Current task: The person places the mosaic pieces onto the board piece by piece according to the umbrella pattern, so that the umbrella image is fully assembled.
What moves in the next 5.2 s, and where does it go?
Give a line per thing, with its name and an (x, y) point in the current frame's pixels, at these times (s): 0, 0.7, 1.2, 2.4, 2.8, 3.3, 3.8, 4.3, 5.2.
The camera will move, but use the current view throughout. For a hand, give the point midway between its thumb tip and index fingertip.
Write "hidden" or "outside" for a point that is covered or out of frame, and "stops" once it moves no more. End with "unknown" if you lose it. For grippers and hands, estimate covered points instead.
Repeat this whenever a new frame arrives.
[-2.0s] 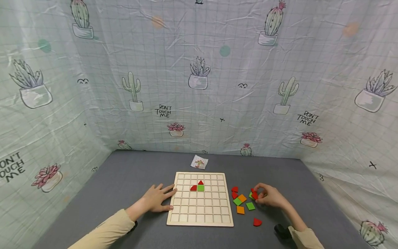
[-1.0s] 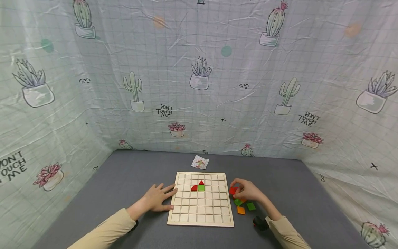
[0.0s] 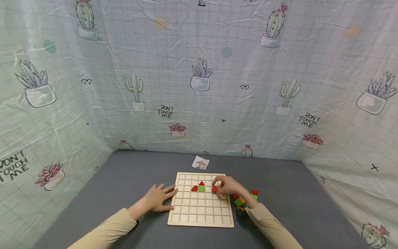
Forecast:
right hand: (213, 190) (207, 190) (207, 189) (210, 187) (217, 190) (232, 193) (237, 192) (236, 191) (235, 189)

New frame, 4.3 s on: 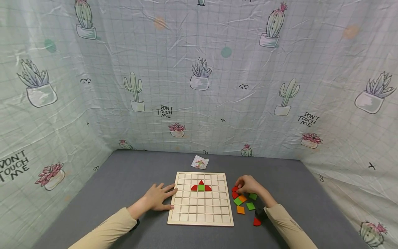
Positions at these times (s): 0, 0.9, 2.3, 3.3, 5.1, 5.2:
red quarter-circle tile: (235, 189) (236, 186) (215, 187) (192, 191) (186, 194) (186, 194)
right hand: (235, 190) (234, 188) (213, 190) (189, 194) stops

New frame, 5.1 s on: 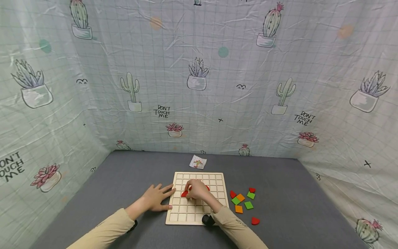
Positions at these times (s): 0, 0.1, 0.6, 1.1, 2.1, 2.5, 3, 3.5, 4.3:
right hand: (185, 196) (185, 195) (189, 192) (202, 193) (240, 200) (248, 206) (249, 208) stops

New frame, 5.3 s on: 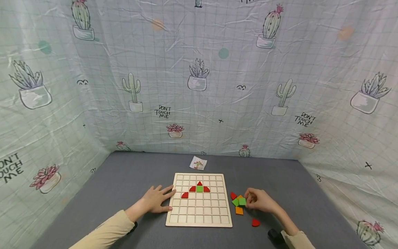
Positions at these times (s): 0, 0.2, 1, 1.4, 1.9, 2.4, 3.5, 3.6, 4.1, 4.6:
green square tile: (243, 201) (240, 199) (222, 196) (215, 196) (205, 196) (197, 194) (192, 195) stops
right hand: (245, 204) (242, 202) (224, 197) (217, 197) (206, 197) (199, 195) (194, 197) (194, 197) (194, 195) (199, 193)

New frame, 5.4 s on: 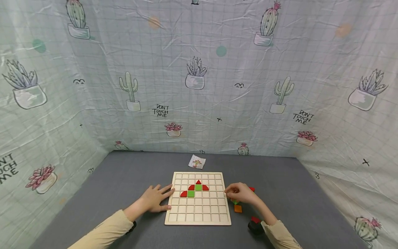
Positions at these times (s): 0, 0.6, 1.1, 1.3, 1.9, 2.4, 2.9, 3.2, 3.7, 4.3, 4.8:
orange square tile: (239, 197) (239, 197) (240, 197) (240, 199) (241, 200) (242, 200) (242, 198) (240, 196) (233, 193) (222, 194) (212, 194)
right hand: (225, 194) (239, 196) (240, 198) (241, 200) (243, 202) (243, 202) (244, 201) (242, 199) (235, 194) (223, 196) (213, 195)

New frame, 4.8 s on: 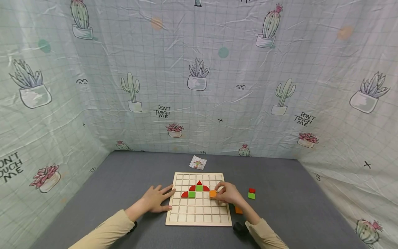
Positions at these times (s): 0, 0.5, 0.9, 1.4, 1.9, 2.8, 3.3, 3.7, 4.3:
orange square tile: (213, 194) (207, 194) (203, 194) (200, 194) stops
right hand: (214, 196) (208, 196) (205, 196) (201, 196) (201, 196) (202, 195) (207, 193) (216, 194) (231, 196)

